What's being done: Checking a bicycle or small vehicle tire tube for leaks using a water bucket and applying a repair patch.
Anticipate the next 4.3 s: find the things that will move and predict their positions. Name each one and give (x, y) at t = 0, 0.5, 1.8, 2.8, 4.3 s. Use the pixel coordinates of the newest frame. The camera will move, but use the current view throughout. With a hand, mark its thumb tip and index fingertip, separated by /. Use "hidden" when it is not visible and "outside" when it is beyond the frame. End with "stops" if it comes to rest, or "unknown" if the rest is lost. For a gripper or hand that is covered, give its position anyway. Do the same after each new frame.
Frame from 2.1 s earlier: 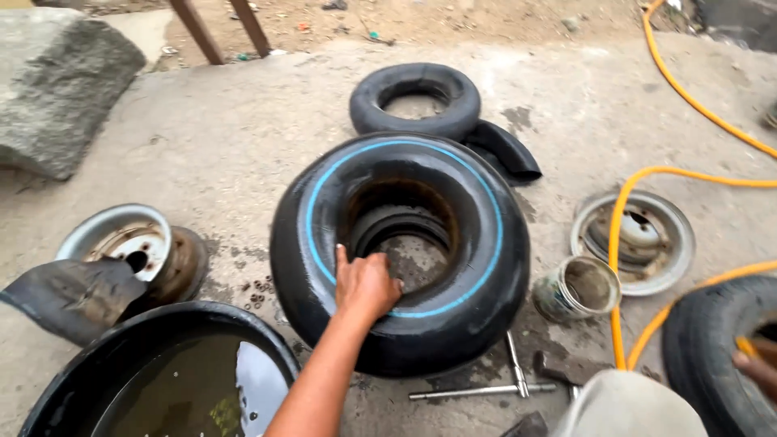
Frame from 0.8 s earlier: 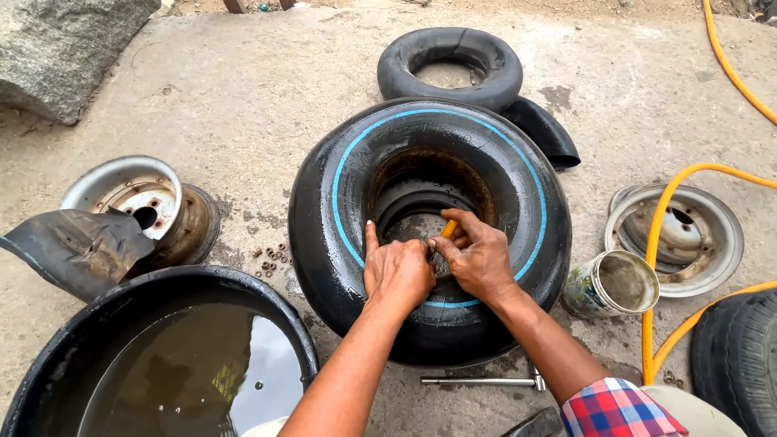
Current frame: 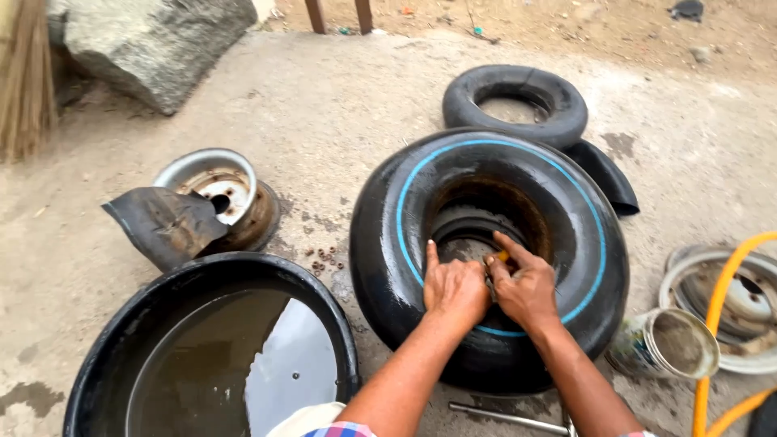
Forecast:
left hand: (480, 279)/(475, 283) (487, 290)/(479, 288) (475, 282)/(472, 282) (493, 284)/(484, 276) (495, 281)/(486, 281)
right hand: (491, 257)/(496, 234) (486, 263)/(491, 240) (490, 249)/(492, 234) (496, 246)/(492, 229) (498, 266)/(512, 223)

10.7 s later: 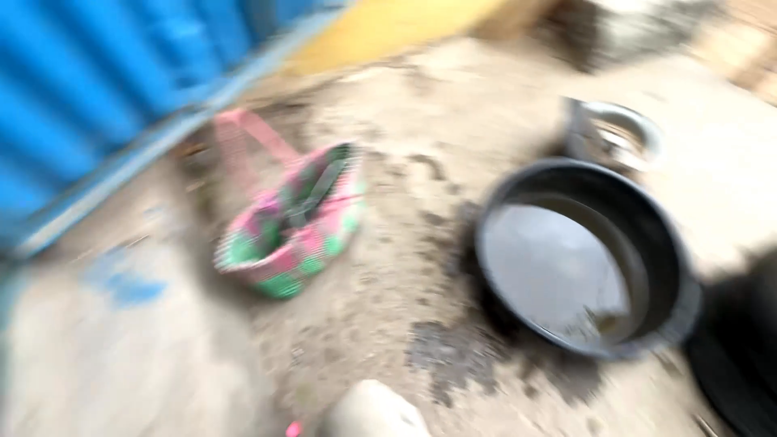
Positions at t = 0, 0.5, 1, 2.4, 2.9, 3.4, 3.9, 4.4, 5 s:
black inner tube with blue stripe: hidden outside hidden outside outside outside outside outside (717, 301)
grey striped cloth: hidden hidden outside outside outside outside outside outside (733, 386)

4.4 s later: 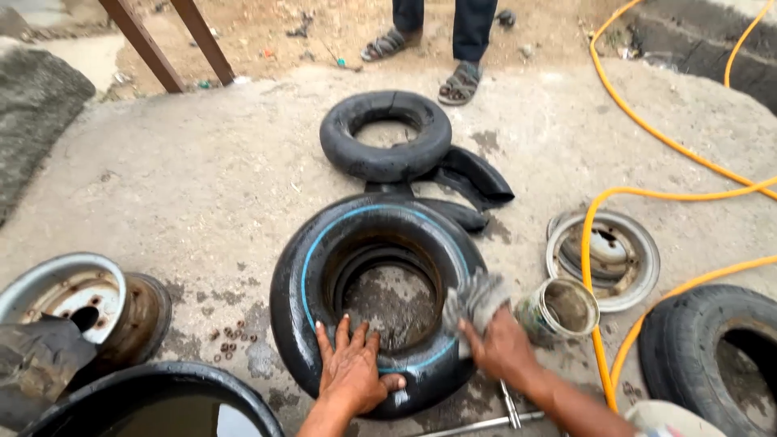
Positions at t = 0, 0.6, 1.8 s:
black inner tube with blue stripe: (379, 303) (378, 321) (402, 316)
grey striped cloth: (476, 303) (455, 343) (482, 328)
left hand: (403, 383)/(371, 334) (425, 244)/(412, 190) (306, 313)/(282, 306)
right hand: (460, 327)/(468, 307) (432, 366)/(434, 337) (472, 337)/(472, 319)

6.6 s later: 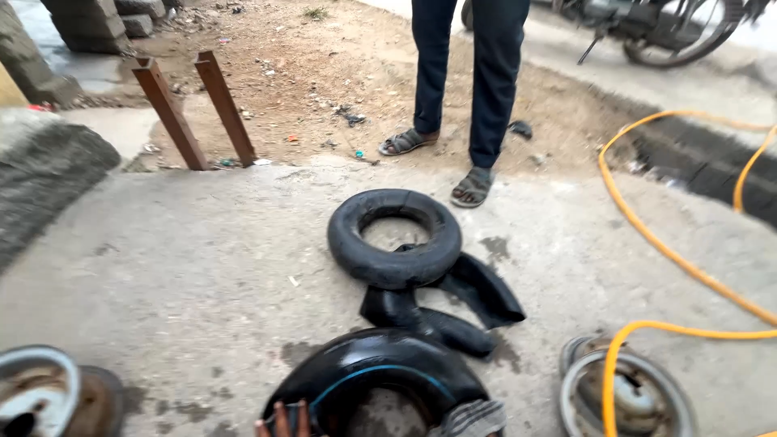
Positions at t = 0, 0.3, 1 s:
black inner tube with blue stripe: (379, 407) (390, 415) (393, 428)
grey striped cloth: hidden (481, 425) (478, 409)
left hand: (334, 416)/(313, 389) (338, 436)/(317, 403) (335, 416)/(313, 378)

